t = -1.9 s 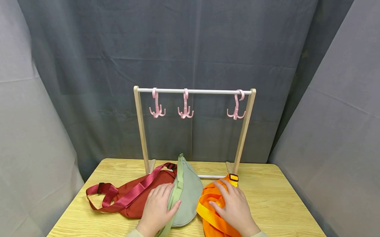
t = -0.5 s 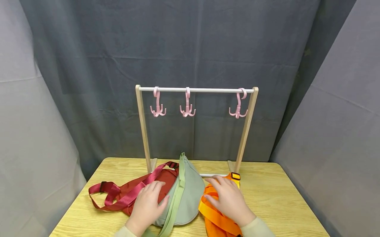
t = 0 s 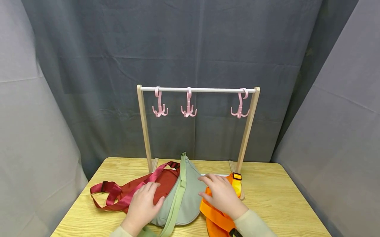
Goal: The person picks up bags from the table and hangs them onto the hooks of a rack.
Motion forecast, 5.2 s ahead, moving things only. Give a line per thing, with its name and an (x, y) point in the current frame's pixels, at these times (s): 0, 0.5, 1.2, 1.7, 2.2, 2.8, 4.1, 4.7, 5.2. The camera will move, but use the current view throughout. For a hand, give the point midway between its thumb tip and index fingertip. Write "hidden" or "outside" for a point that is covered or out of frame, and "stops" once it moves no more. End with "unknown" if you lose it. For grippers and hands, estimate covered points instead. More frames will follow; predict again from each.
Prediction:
left hand: (168, 189) (162, 190) (157, 190) (151, 190) (145, 191) (142, 194) (140, 195) (142, 189) (147, 184)
right hand: (203, 185) (195, 183) (192, 177) (189, 177) (184, 178) (182, 180) (182, 182) (179, 180) (177, 180)

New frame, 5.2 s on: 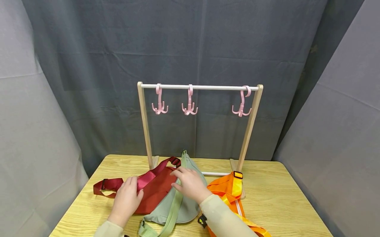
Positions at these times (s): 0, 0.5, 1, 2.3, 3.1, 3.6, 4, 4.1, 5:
left hand: (148, 182) (152, 179) (157, 180) (160, 188) (158, 186) (156, 180) (157, 176) (156, 175) (154, 170)
right hand: (177, 178) (172, 175) (166, 174) (165, 181) (168, 180) (170, 173) (173, 169) (173, 168) (177, 160)

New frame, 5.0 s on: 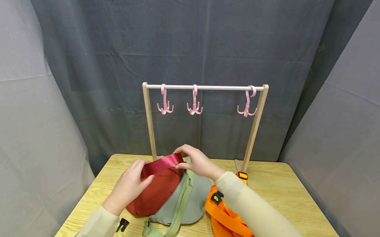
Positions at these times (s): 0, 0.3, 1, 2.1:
dark red shoulder bag: (152, 192) (152, 192) (150, 193) (146, 197)
left hand: (159, 169) (159, 165) (157, 153) (154, 130)
right hand: (181, 160) (181, 156) (179, 146) (176, 129)

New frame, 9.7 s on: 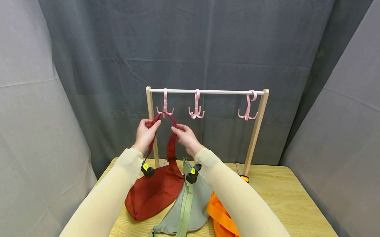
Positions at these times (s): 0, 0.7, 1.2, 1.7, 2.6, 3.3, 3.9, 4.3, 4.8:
left hand: (163, 122) (161, 126) (160, 132) (165, 141) (179, 161) (186, 177) (185, 191) (186, 200) (188, 208)
right hand: (179, 126) (183, 129) (186, 133) (186, 140) (192, 160) (190, 183) (191, 190) (193, 191) (194, 193)

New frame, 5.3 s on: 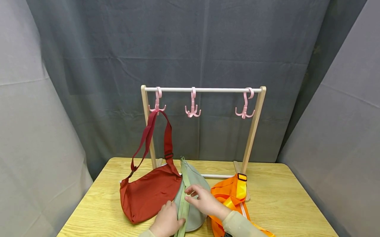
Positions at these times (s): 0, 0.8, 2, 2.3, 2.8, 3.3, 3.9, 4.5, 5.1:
left hand: (187, 211) (190, 216) (186, 208) (185, 202) (185, 198) (187, 198) (188, 200) (189, 201) (187, 198)
right hand: (190, 193) (191, 192) (195, 186) (198, 183) (197, 183) (194, 186) (189, 187) stops

